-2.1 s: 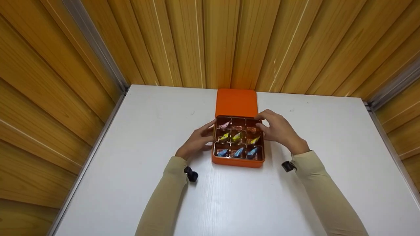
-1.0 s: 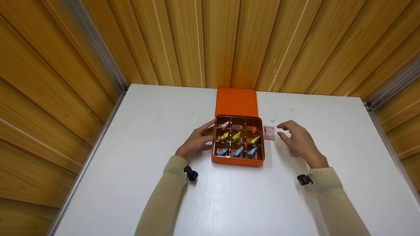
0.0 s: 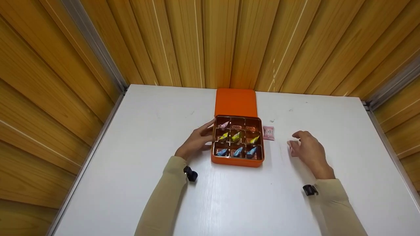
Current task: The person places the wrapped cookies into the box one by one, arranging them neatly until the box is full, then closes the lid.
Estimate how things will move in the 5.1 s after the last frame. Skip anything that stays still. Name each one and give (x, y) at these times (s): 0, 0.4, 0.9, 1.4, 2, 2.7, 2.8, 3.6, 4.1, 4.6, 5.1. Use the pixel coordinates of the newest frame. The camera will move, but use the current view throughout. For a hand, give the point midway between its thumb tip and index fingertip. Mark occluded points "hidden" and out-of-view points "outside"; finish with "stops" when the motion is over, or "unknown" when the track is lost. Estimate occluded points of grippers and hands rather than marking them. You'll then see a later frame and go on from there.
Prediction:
pink wrapped cookie: (294, 149) (291, 147) (291, 145) (291, 145) (293, 145) (294, 143) (294, 143) (293, 142) (291, 141) (290, 138) (286, 134)
right hand: (296, 141) (294, 146) (294, 150) (296, 150) (298, 147) (297, 144) (297, 144) (297, 144) (296, 142) (295, 140) (292, 135)

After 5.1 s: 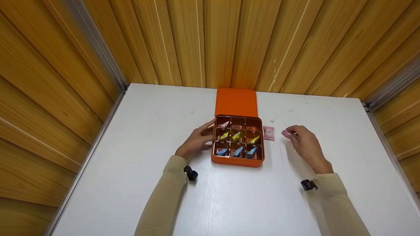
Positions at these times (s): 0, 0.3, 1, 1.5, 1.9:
pink wrapped cookie: (287, 134) (284, 131) (276, 126) (270, 124) (263, 122)
right hand: (292, 136) (290, 133) (281, 128) (275, 125) (268, 124)

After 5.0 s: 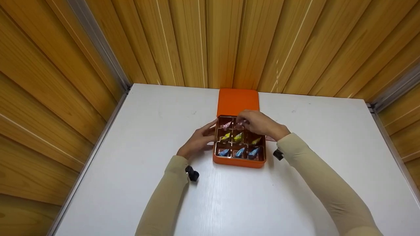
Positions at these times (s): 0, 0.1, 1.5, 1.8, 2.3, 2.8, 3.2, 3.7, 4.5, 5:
right hand: (243, 126) (243, 126) (240, 128) (240, 128) (240, 127) (242, 127) (244, 127) (248, 125) (259, 120) (268, 123)

